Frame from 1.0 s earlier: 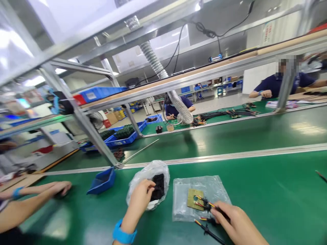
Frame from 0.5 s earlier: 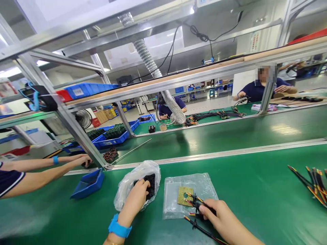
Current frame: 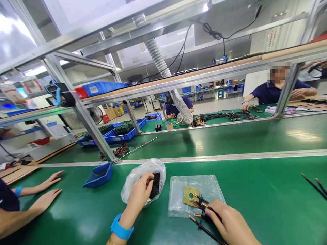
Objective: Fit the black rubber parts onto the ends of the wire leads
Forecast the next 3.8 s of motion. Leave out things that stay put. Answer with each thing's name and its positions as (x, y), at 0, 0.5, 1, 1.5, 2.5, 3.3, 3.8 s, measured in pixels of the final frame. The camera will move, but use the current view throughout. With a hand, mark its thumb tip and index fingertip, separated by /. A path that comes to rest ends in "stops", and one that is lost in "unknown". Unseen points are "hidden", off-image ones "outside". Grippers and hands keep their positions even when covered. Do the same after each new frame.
black rubber grommet: hidden (203, 207) (197, 203) (192, 199) (201, 208) (200, 210) (202, 212)
left hand: (152, 182)/(154, 181) (205, 210)/(205, 204) (190, 196)/(193, 190) (194, 199)/(192, 193) (200, 206)/(203, 202) (203, 212)/(202, 210) (205, 214)/(203, 211)
right hand: (205, 206)/(207, 217) (210, 209)/(206, 212) (208, 211)/(204, 213) (211, 209)/(208, 209) (209, 211)/(202, 209) (203, 211)/(205, 222) (205, 212)/(206, 228)

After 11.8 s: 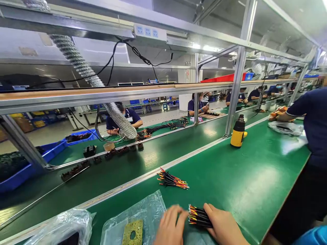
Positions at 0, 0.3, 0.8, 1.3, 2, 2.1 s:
pile of wire leads with black grommets: (172, 180) (172, 178) (145, 185) (145, 189) stops
bundle of black-sleeved wire leads: (203, 217) (199, 221) (195, 212) (201, 198) (200, 202) (203, 202)
right hand: (211, 221)/(203, 213) (213, 228)/(201, 217) (193, 222)/(199, 212) (200, 208)/(204, 200) (202, 210)/(204, 199) (201, 212)/(201, 199)

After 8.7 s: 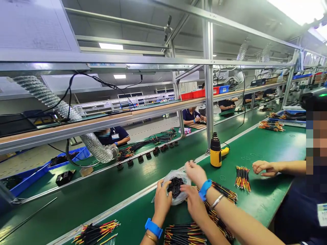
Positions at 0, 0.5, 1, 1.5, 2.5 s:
left hand: (168, 193)/(171, 181) (170, 190)/(176, 187) (174, 184)/(174, 184) (170, 182)/(170, 181) (160, 200)/(159, 199)

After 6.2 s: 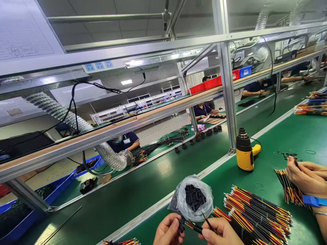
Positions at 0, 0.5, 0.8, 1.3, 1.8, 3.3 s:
black rubber sleeve: hidden hidden hidden (182, 227) (182, 225) (188, 232)

